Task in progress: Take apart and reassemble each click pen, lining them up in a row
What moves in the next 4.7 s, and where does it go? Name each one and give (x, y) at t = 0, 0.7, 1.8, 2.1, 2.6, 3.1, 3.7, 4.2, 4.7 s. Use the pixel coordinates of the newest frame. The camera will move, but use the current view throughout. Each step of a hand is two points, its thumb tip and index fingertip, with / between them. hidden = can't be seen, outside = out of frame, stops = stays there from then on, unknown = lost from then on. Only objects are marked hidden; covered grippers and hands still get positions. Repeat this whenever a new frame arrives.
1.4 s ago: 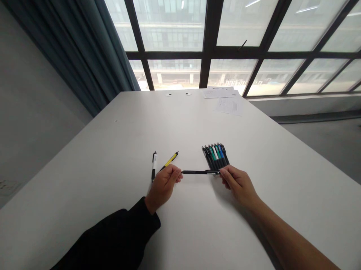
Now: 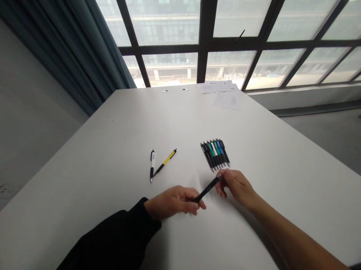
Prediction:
black click pen: (207, 190) (178, 198) (179, 185) (180, 182) (181, 183) (172, 183) (191, 169) (179, 187) (178, 184)
left hand: (201, 210)/(204, 209) (204, 199)/(198, 198) (200, 186)/(195, 185) (198, 182)/(190, 188) (200, 191)/(193, 185) (196, 181)/(186, 185) (199, 181)/(195, 181) (201, 190)/(191, 187) (200, 189)/(191, 186)
right hand: (222, 172)/(218, 193) (201, 187)/(206, 201) (203, 187)/(204, 188) (206, 193)/(201, 197) (208, 196)/(202, 198) (210, 190)/(205, 190) (210, 190)/(203, 185) (205, 192)/(207, 192) (208, 190)/(208, 192)

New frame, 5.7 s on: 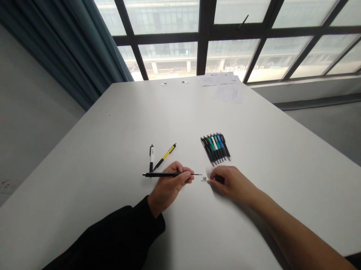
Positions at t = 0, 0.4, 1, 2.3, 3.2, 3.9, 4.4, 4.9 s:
black click pen: (167, 175) (170, 178) (162, 173) (203, 192) (204, 186) (205, 192) stops
thin ink refill: (197, 175) (202, 178) (204, 188) (203, 181) (203, 181) (204, 182) (229, 159) (235, 168)
left hand: (192, 174)/(181, 174) (193, 176)/(183, 176) (186, 171)/(176, 171) (200, 196)/(200, 195) (170, 163)/(161, 177) (196, 188)/(199, 189) (200, 193)/(202, 196) (201, 193)/(202, 197)
right hand: (210, 181)/(213, 183) (214, 179)/(214, 182) (220, 188)/(220, 190) (217, 195)/(220, 192) (221, 164)/(229, 171) (218, 185)/(218, 186) (244, 161)/(242, 159) (248, 154)/(250, 162)

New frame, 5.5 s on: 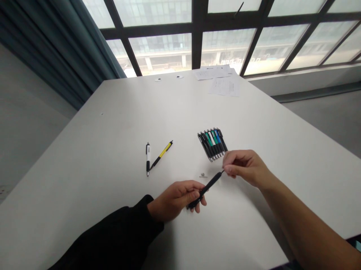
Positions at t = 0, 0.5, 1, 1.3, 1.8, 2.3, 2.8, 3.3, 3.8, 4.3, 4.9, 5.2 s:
silver pen tip cone: (202, 174) (202, 174) (202, 174) (202, 174) (202, 174) (202, 174) (202, 174) (202, 174) (202, 174) (209, 172) (219, 169) (220, 171)
small pen spring: (203, 177) (203, 177) (203, 177) hidden hidden hidden hidden (224, 164) (220, 172) hidden hidden hidden
right hand: (226, 170)/(228, 169) (220, 170)/(223, 173) (209, 176)/(201, 169) (205, 176)/(200, 174) (212, 181)/(212, 185) (213, 183)/(213, 181) (222, 178)/(215, 180) (226, 165)/(225, 162) (221, 174)/(216, 165) (213, 172)/(208, 169) (222, 172)/(219, 164) (220, 174)/(217, 169)

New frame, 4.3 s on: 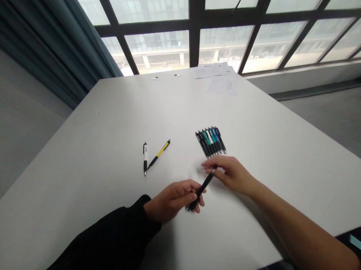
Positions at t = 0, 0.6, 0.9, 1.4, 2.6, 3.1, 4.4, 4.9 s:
black click pen: (201, 191) (201, 189) (201, 190) (202, 190) (200, 181) (185, 166) (195, 147) (195, 145)
silver pen tip cone: (206, 171) (215, 168) (215, 170) (217, 175) hidden hidden hidden hidden
left hand: (199, 196)/(204, 194) (199, 195)/(205, 194) (198, 195)/(205, 194) (201, 196)/(205, 198) (193, 183)/(195, 181) (190, 150)/(191, 139) (158, 160)/(154, 154) (154, 158)/(152, 160)
right hand: (209, 171)/(204, 168) (217, 171)/(214, 163) (216, 173)/(213, 168) (214, 174)/(223, 180) (209, 175)/(230, 182) (190, 182)/(190, 191) (203, 162)/(208, 170) (203, 160)/(209, 169)

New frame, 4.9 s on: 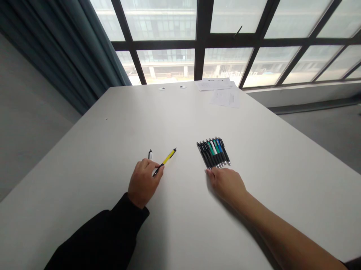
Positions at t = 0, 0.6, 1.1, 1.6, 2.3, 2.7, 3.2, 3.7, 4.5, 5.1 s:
yellow click pen: (165, 162) (197, 171) (195, 168) (196, 170) (204, 180) (186, 172) (179, 188) (179, 184) (182, 178) (180, 177)
silver pen tip cone: hidden (178, 174) (176, 170) (176, 171) hidden hidden (206, 186) (205, 183) (203, 186) (206, 187)
left hand: (162, 166)/(160, 168) (181, 176)/(178, 172) (175, 169)/(174, 171) (175, 169)/(174, 176) (191, 187)/(195, 186) (207, 186)/(200, 183) (198, 179)/(189, 196) (197, 174)/(191, 195) (193, 167)/(189, 201) (185, 162)/(185, 196)
right hand: (209, 170)/(214, 180) (213, 169)/(215, 168) (216, 166)/(215, 169) (218, 167)/(218, 175) (220, 163)/(227, 180) (213, 175)/(213, 192) (203, 191)/(206, 190) (204, 185)/(206, 184) (210, 197)/(202, 198) (214, 190)/(208, 188)

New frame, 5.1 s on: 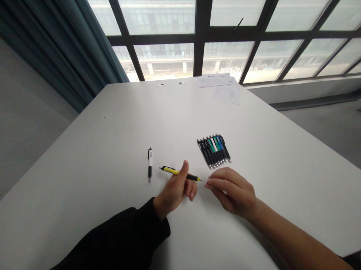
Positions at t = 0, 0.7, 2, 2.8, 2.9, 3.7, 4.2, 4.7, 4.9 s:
yellow click pen: (180, 174) (179, 175) (165, 171) (161, 169) (161, 169) (186, 188) (204, 193) (206, 199) (206, 199)
thin ink refill: hidden hidden (197, 171) (205, 190) stops
left hand: (184, 159)/(184, 194) (193, 165)/(192, 194) (183, 167)/(178, 180) (176, 160)/(172, 174) (177, 160)/(174, 175) (201, 188)/(197, 191) (200, 200)/(199, 199) (177, 177)/(169, 187) (160, 167)/(159, 180)
right hand: (214, 187)/(208, 186) (206, 184)/(205, 178) (209, 186)/(209, 187) (219, 184)/(221, 188) (217, 187)/(218, 189) (211, 188)/(211, 187) (223, 192)/(222, 192) (228, 175)/(233, 178) (228, 171)/(229, 173)

